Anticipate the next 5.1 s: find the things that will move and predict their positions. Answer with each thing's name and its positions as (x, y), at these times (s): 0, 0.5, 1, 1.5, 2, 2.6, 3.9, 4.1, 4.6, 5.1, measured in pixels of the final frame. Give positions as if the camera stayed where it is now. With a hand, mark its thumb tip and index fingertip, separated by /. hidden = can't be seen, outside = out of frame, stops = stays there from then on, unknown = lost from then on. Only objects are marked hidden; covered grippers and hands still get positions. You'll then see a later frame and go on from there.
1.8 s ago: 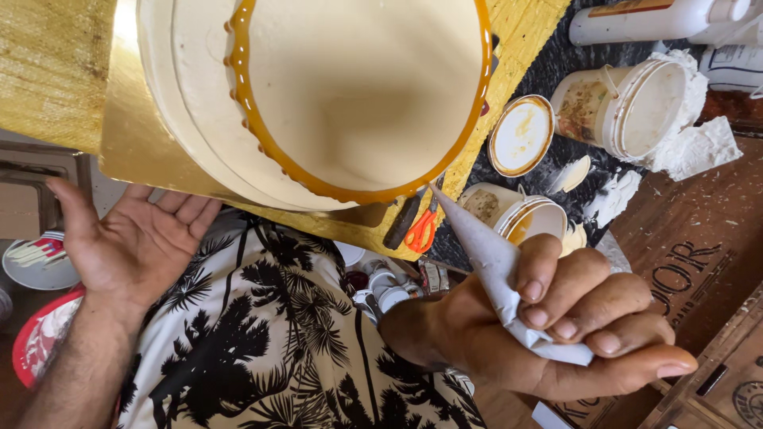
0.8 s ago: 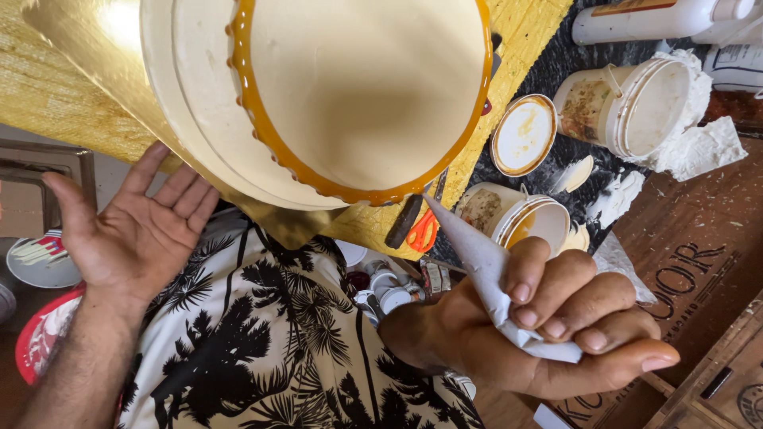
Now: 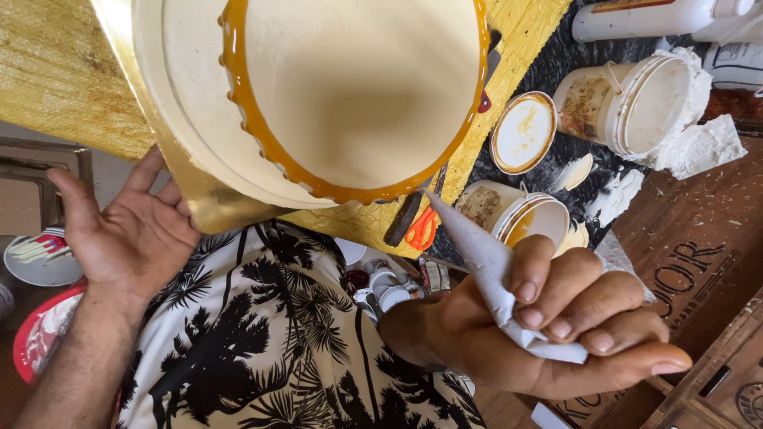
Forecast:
tiered cream cake on gold board: (322, 77) (320, 77) (323, 74) (321, 71) (304, 64) (314, 60) (326, 78) (327, 80) (318, 84) (319, 87)
white piping cone: (491, 268) (490, 265) (487, 266) (497, 267) (522, 270) (467, 252) (445, 245) (445, 245) (446, 245) (452, 244)
left hand: (59, 185)/(174, 150) (58, 178)/(180, 142) (41, 179)/(166, 141) (55, 172)/(178, 144) (44, 173)/(166, 149) (60, 156)/(187, 152) outside/(130, 121) (23, 161)/(155, 138) outside/(120, 128) (57, 171)/(171, 151)
right hand: (666, 368)/(590, 328) (691, 371)/(601, 333) (632, 352)/(620, 301) (680, 374)/(607, 338) (682, 291)/(613, 313) (617, 305)/(542, 297) (596, 299)/(512, 290) (598, 299)/(516, 289) (593, 292)/(518, 288) (597, 292)/(524, 288)

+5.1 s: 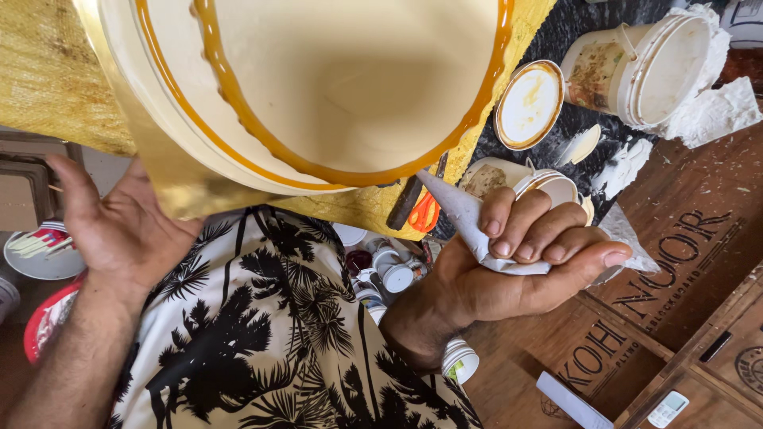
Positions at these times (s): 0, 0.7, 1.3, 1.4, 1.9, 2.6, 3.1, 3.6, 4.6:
tiered cream cake on gold board: (316, 62) (304, 71) (296, 76) (296, 75) (283, 74) (282, 69) (287, 69) (284, 69) (275, 61)
white piping cone: (469, 220) (466, 222) (467, 222) (466, 222) (463, 219) (467, 216) (471, 216) (469, 214) (466, 205)
left hand: (55, 171)/(169, 142) (28, 162)/(152, 134) outside/(100, 105) outside/(103, 110) (13, 170)/(127, 124) outside/(94, 107) (5, 162)/(115, 131) (1, 156)/(132, 122) (6, 162)/(144, 123)
right hand: (626, 261)/(546, 261) (627, 257)/(543, 260) (628, 258)/(545, 261) (629, 257)/(544, 263) (625, 254)/(540, 259) (630, 255)/(547, 256) (632, 258)/(550, 259) (632, 255)/(549, 255) (618, 235)/(541, 242)

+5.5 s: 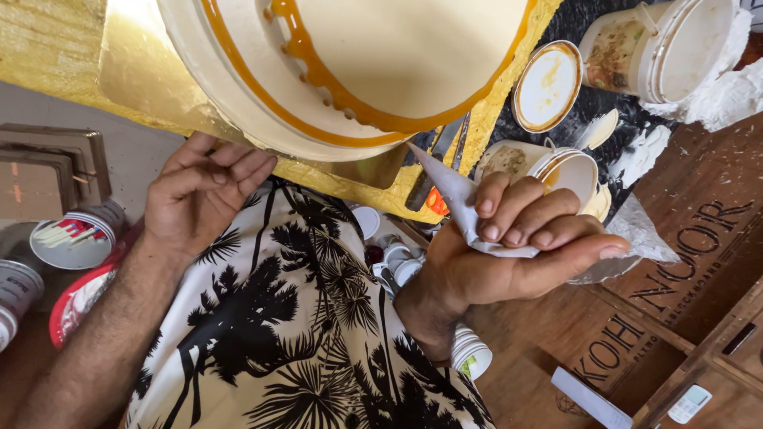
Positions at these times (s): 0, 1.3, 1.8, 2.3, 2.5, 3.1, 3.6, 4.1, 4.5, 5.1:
tiered cream cake on gold board: (358, 42) (363, 55) (357, 50) (352, 49) (356, 48) (352, 49) (346, 48) (343, 46) stops
white piping cone: (460, 200) (465, 199) (467, 193) (469, 192) (473, 194) (469, 194) (471, 189) (468, 186) (463, 187) (468, 180)
left hand: (216, 180)/(231, 135) (201, 170)/(220, 109) (197, 170)/(216, 103) (191, 169)/(210, 103) (189, 165)/(208, 105) (167, 151)/(201, 103) (156, 147)/(199, 118) (162, 142)/(202, 114) (162, 144)/(205, 107) (161, 142)/(199, 107)
right hand: (618, 258)/(539, 243) (637, 253)/(548, 245) (633, 252)/(546, 246) (634, 257)/(546, 246) (642, 257)/(551, 248) (637, 251)/(549, 245) (641, 241)/(545, 241) (632, 238)/(542, 239) (623, 240)/(538, 240) (631, 235)/(545, 237)

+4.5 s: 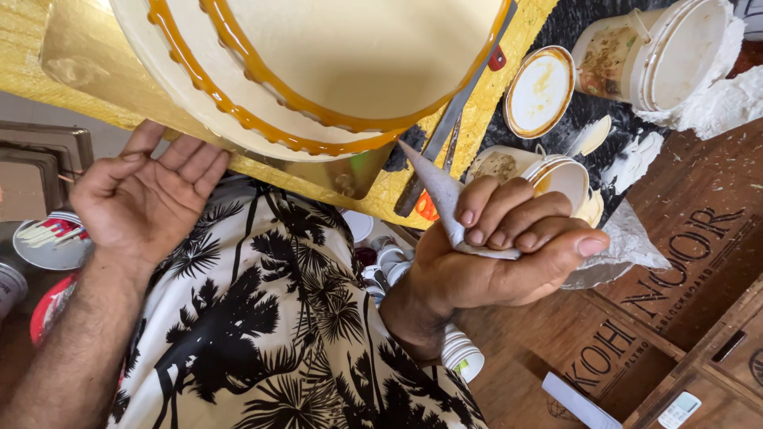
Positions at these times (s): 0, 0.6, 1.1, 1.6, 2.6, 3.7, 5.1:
white piping cone: (445, 194) (450, 187) (448, 190) (452, 185) stops
left hand: (133, 148)/(178, 107) (131, 145)/(172, 107) (128, 144)/(167, 108) (124, 147)/(166, 107) (115, 147)/(160, 113) (115, 144)/(157, 111) (113, 145)/(157, 105)
right hand: (607, 252)/(522, 249) (615, 246)/(529, 247) (619, 243)/(525, 243) (622, 240)/(529, 244) (629, 239)/(529, 242) (627, 233)/(535, 240) (624, 232)/(530, 237)

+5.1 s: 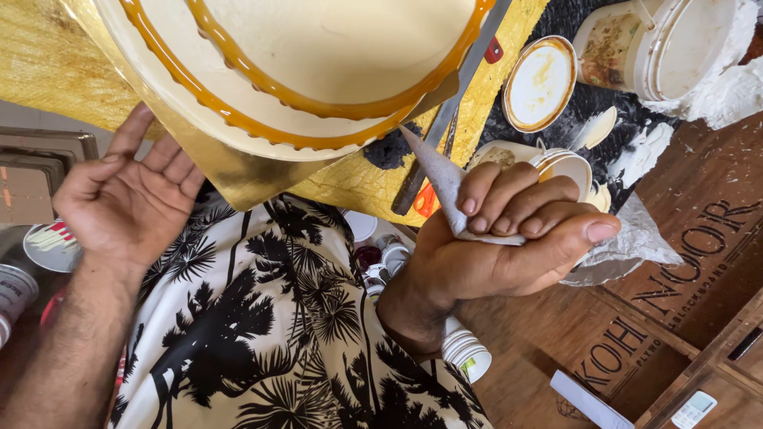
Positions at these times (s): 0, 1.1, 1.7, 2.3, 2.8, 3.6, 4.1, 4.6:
tiered cream cake on gold board: (304, 38) (302, 35) (304, 34) (311, 33) (306, 32) (303, 27) stops
white piping cone: (447, 181) (442, 179) (443, 179) (436, 185) (441, 181) (440, 177) (433, 170) (431, 174)
left hand: (109, 151)/(152, 110) (105, 154)/(149, 114) (100, 147)/(136, 122) (114, 143)/(152, 109) (107, 142)/(148, 99) (106, 142)/(149, 95) (113, 146)/(155, 99) (116, 149)/(164, 99)
right hand: (625, 232)/(528, 238) (618, 226)/(527, 234) (619, 230)/(527, 234) (615, 226)/(525, 234) (612, 227)/(521, 238) (615, 225)/(526, 231) (604, 214)/(518, 227) (605, 213)/(517, 226)

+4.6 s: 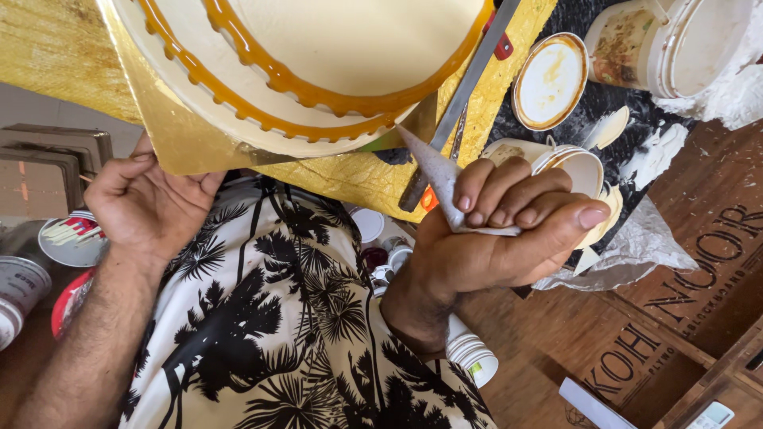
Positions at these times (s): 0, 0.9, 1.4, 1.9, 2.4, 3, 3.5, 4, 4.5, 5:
tiered cream cake on gold board: (312, 36) (295, 11) (322, 25) (341, 38) (332, 42) (329, 43) (317, 45) (318, 50) (316, 54) (310, 55)
white piping cone: (441, 176) (549, 196) (446, 187) (435, 173) (439, 172) (442, 168) (440, 165) (445, 167) stops
left hand: (138, 154)/(183, 106) (163, 167)/(171, 100) (190, 174)/(217, 113) (144, 151)/(186, 115) (107, 142)/(147, 88) (104, 137)/(149, 100) (141, 154)/(180, 116) (117, 149)/(161, 120) (162, 160)/(202, 130) (111, 144)/(149, 114)
right hand: (616, 215)/(527, 229) (615, 187)/(609, 182) (593, 225)/(518, 224) (574, 209)/(513, 206) (581, 203)/(516, 210) (586, 201)/(522, 208) (585, 193)/(517, 205) (590, 195)/(525, 202) stops

